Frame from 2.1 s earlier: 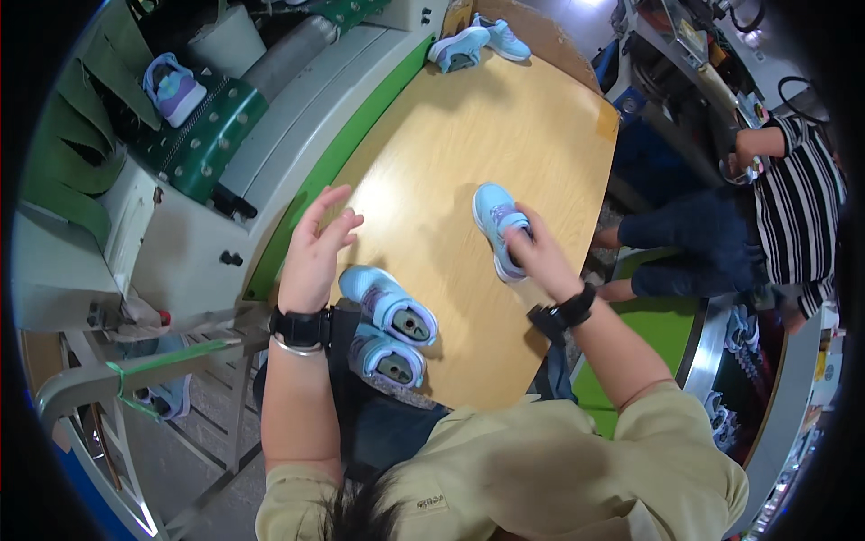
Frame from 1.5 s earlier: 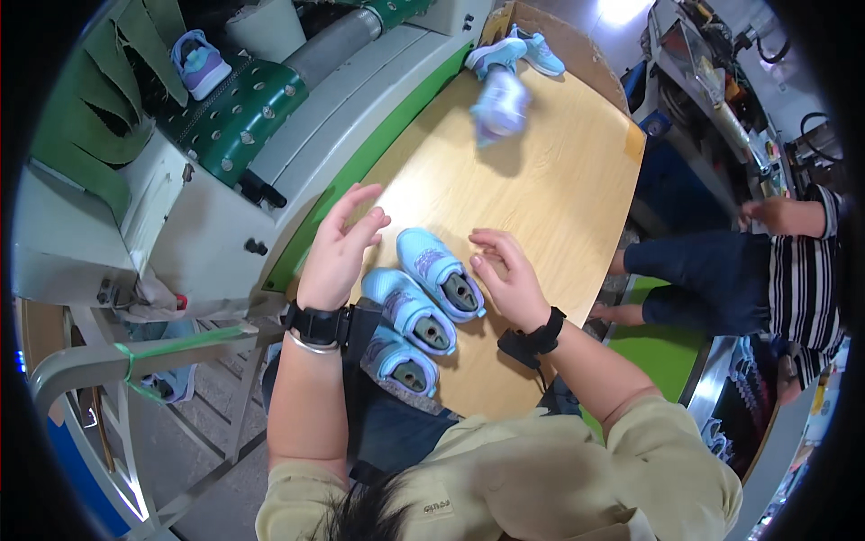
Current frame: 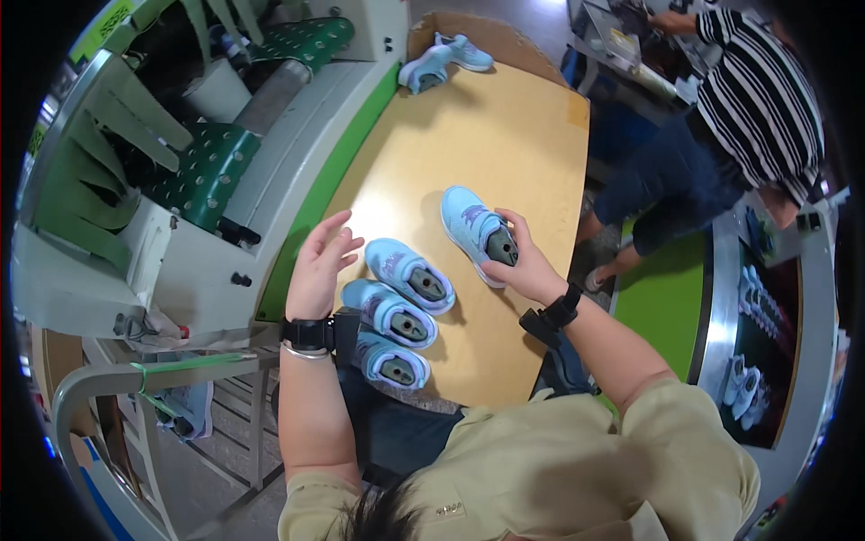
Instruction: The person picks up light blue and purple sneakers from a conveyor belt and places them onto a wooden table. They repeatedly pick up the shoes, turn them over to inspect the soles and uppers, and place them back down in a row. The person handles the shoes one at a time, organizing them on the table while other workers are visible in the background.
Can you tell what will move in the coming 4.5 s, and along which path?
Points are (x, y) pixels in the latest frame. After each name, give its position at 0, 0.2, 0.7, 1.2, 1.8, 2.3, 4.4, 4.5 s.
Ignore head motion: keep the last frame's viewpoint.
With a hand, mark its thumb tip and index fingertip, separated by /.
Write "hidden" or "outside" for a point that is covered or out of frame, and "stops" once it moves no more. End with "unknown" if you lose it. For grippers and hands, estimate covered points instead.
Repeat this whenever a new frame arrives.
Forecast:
light blue and purple sneaker: (409, 275) (409, 275) (409, 275) (409, 275) (409, 275) (398, 271) (222, 37) (222, 37)
light blue and purple sneaker: (478, 233) (433, 214) (413, 213) stops
light blue and purple sneaker: hidden hidden (548, 52) (548, 52) (392, 222) (209, 175) (151, 160) (151, 160)
light blue and purple sneaker: (424, 70) (424, 70) (424, 70) (424, 70) (424, 70) (424, 70) (504, 227) (497, 226)
left hand: (345, 232)/(346, 217) (336, 236)/(336, 218) (350, 236)/(349, 218) (351, 232)/(352, 215) (316, 208)/(395, 198) (199, 207)/(237, 161) (254, 230)/(276, 195) (254, 233)/(275, 196)
right hand: (486, 267)/(499, 212) (445, 246)/(449, 191) (486, 251)/(482, 233) (430, 161)/(433, 116) (433, 190)/(383, 158) (435, 302)/(426, 253) (514, 256)/(522, 211) (510, 260)/(518, 212)

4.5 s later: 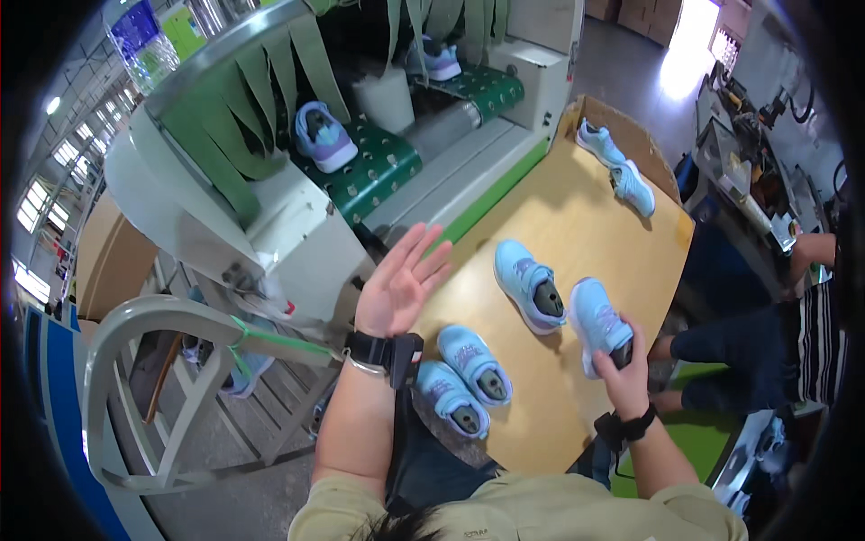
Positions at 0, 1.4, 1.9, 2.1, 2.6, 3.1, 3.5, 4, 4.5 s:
light blue and purple sneaker: (599, 325) (509, 335) stops
light blue and purple sneaker: (631, 188) (627, 286) (570, 375) (563, 380) stops
light blue and purple sneaker: hidden hidden (744, 276) (744, 276) (744, 276) (562, 178) (538, 239) stops
light blue and purple sneaker: hidden hidden hidden hidden (588, 166) (588, 166) (588, 166) (590, 184) (597, 281)
left hand: (402, 248)/(428, 224) (421, 252)/(445, 233) (414, 248)/(446, 231) (410, 248)/(442, 231) (409, 250)/(438, 233) (419, 248)/(444, 232) (429, 260)/(453, 243) (435, 254)/(454, 242) (429, 255)/(445, 242)
right hand: (598, 357)/(618, 318) (639, 256)/(637, 259) (603, 357)/(596, 345) (592, 378)/(585, 361) (593, 359)/(586, 345) (545, 188)/(580, 173) (586, 217)/(587, 200) (597, 208)/(609, 186) (603, 171)/(627, 157)

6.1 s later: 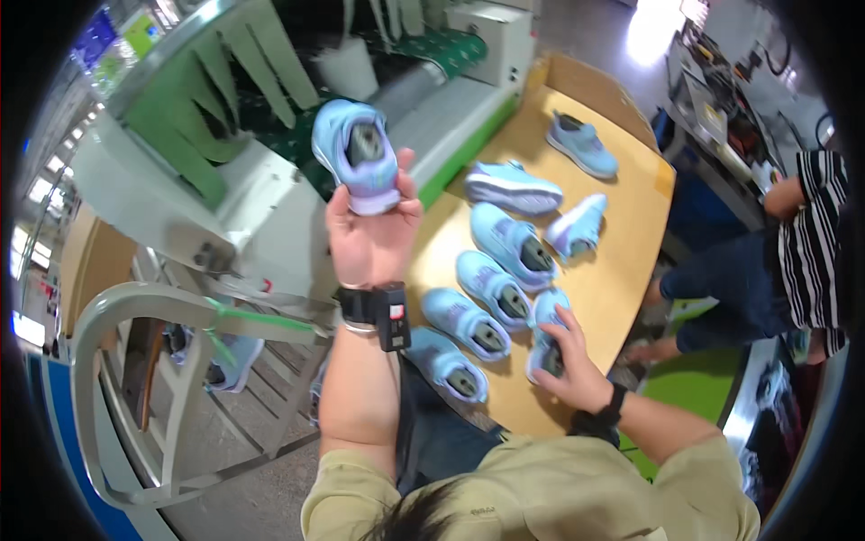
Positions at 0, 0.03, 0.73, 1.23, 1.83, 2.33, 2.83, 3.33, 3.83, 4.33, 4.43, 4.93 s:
light blue and purple sneaker: (355, 154) (351, 157) (312, 139) (290, 113) (290, 113) (290, 113) (290, 113) (290, 113) (290, 113) hidden hidden hidden
light blue and purple sneaker: (547, 335) (548, 334) (593, 165) (396, 30) (396, 30) (396, 30) (396, 30) (396, 30) hidden hidden hidden hidden
light blue and purple sneaker: (577, 227) (577, 227) (577, 227) (577, 227) (588, 263) (599, 299) (563, 313) (563, 313) (563, 313) (560, 315) (568, 315) (583, 161)
light blue and purple sneaker: hidden hidden hidden hidden (605, 137) (605, 137) (605, 137) (613, 151) (579, 209) (361, 159) (322, 144) (283, 120)
left hand: (333, 190)/(380, 152) (326, 185)/(371, 148) (318, 176)/(344, 144) (349, 194)/(376, 164) (398, 200)/(427, 177) (391, 208)/(419, 188) (402, 208)/(425, 189) (415, 209)/(435, 192) (495, 242)/(519, 226) (328, 176)/(389, 146) (314, 168)/(356, 141) (331, 183)/(359, 157)
right hand: (538, 373)/(547, 323) (542, 373)/(550, 324) (625, 204)/(638, 158) (445, 62)/(451, 30) (606, 293)/(608, 259) (615, 263)/(607, 257) (624, 136)/(633, 149) (624, 159)/(625, 163) (578, 266)/(620, 221) (546, 358)/(576, 302) (564, 350)/(593, 297) (607, 203)/(627, 157)

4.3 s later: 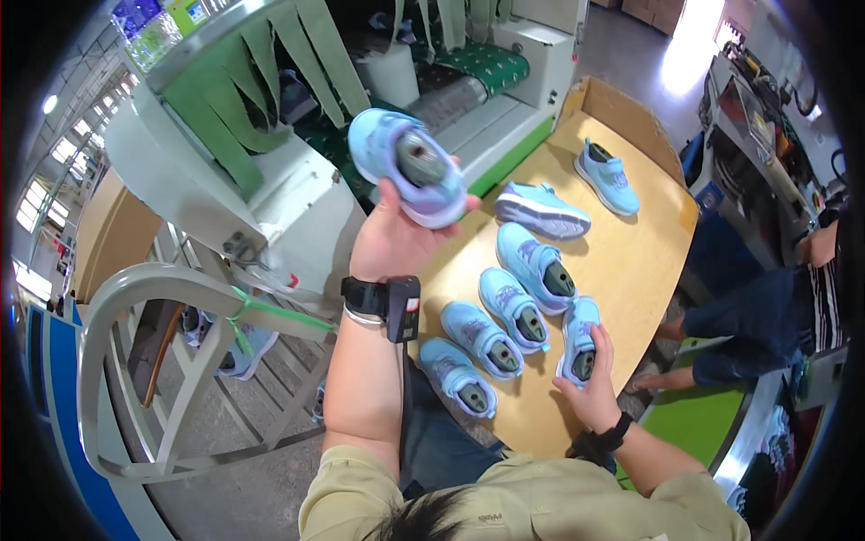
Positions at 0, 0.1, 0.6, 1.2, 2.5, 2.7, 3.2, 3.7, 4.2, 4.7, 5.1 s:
light blue and purple sneaker: (542, 212) (542, 212) (542, 212) (542, 212) (542, 212) (541, 204) (657, 288) (662, 303) (585, 411) (574, 414) (574, 414)
light blue and purple sneaker: (580, 341) (587, 342) (623, 192) (446, 45) hidden hidden hidden hidden hidden hidden hidden
light blue and purple sneaker: (407, 165) (368, 144) (330, 115) (330, 115) (330, 115) (330, 115) (330, 115) hidden hidden hidden hidden
light blue and purple sneaker: hidden hidden hidden (610, 352) (610, 352) (610, 352) (610, 352) (610, 352) (610, 352) (597, 363) (602, 380)
left hand: (370, 177)/(434, 154) (356, 167)/(401, 144) (371, 183)/(402, 160) (393, 211)/(420, 190) (424, 209)/(450, 191) (423, 206)/(449, 188) (423, 214)/(449, 195) (425, 216)/(450, 202) (434, 219)/(459, 203) (429, 226)/(453, 211) (443, 217)/(465, 204)
right hand: (560, 382)/(597, 330) (578, 376)/(614, 326) (640, 236)/(665, 191) (545, 84)/(536, 63) (648, 313)/(647, 287) (568, 222)/(571, 184) (693, 284)/(682, 258) (658, 321)/(683, 300) (622, 438)/(614, 395) (615, 393)/(615, 358) (612, 203)/(618, 225)

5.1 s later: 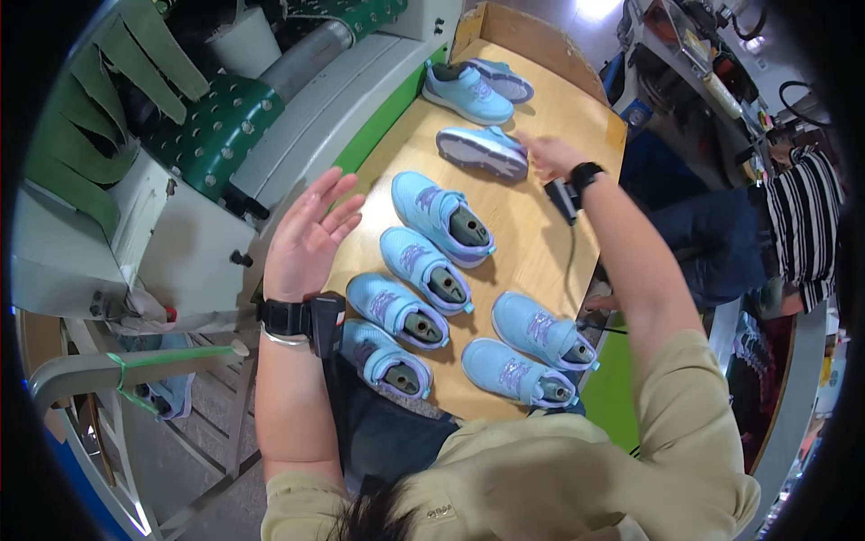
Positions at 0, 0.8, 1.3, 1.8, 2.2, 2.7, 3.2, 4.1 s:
light blue and purple sneaker: (426, 269) (426, 269) (419, 269) outside outside outside outside hidden
light blue and purple sneaker: (482, 151) (390, 153) (204, 138) (169, 119) stops
light blue and purple sneaker: hidden hidden hidden hidden (517, 65) (527, 67) (556, 182) (418, 291)
left hand: (310, 195)/(337, 172) (373, 213)/(406, 179) (224, 172)/(248, 138) (228, 186)/(250, 146) (248, 198)/(277, 161) (280, 200)/(307, 166) (286, 189)/(318, 157) (264, 199)/(298, 164)
right hand: (515, 135)/(526, 157) (446, 210)/(467, 152) (447, 295)/(436, 242) outside (361, 48)/(355, 35) (533, 99)/(546, 75) (569, 212)/(572, 186) (503, 211)/(508, 190)

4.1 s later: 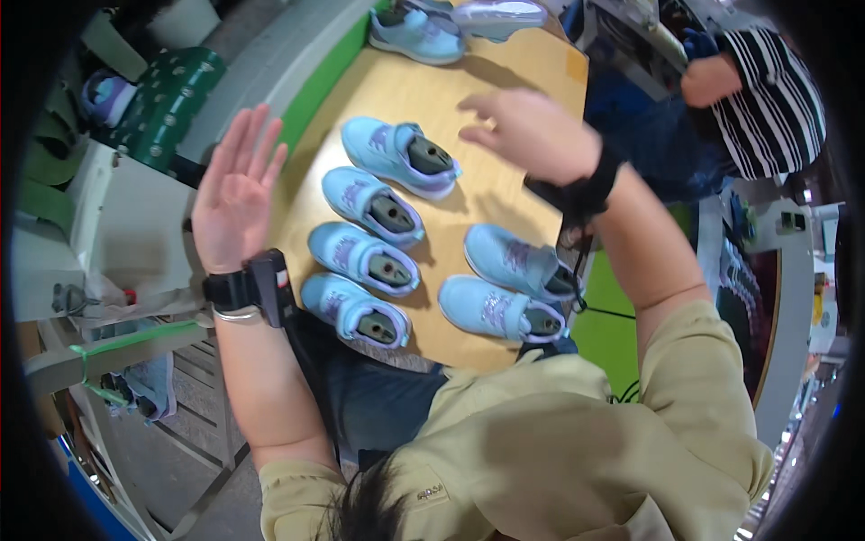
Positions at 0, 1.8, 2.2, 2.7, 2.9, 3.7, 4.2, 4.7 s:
light blue and purple sneaker: (399, 156) (399, 156) (399, 156) (399, 156) (399, 156) (392, 142) (379, 187) (379, 187)
light blue and purple sneaker: (372, 206) (372, 206) (366, 201) (321, 11) outside outside stops
light blue and purple sneaker: (497, 18) (460, 104) (171, 116) (140, 102) (136, 92) (103, 88) stops
light blue and purple sneaker: hidden hidden hidden hidden hidden (508, 47) (513, 58) (533, 202)
left hand: (214, 149)/(248, 111) (313, 162)/(343, 114) (145, 151)/(207, 89) (151, 142)/(187, 95) (159, 138)/(199, 84) (203, 133)/(244, 93) (212, 132)/(249, 93) unknown
right hand: (469, 134)/(472, 114) (505, 141)/(507, 112) (406, 230)/(391, 175) (381, 23)/outside outside (416, 177)/(414, 120) (513, 68)/(539, 55) (565, 231)/(553, 179)

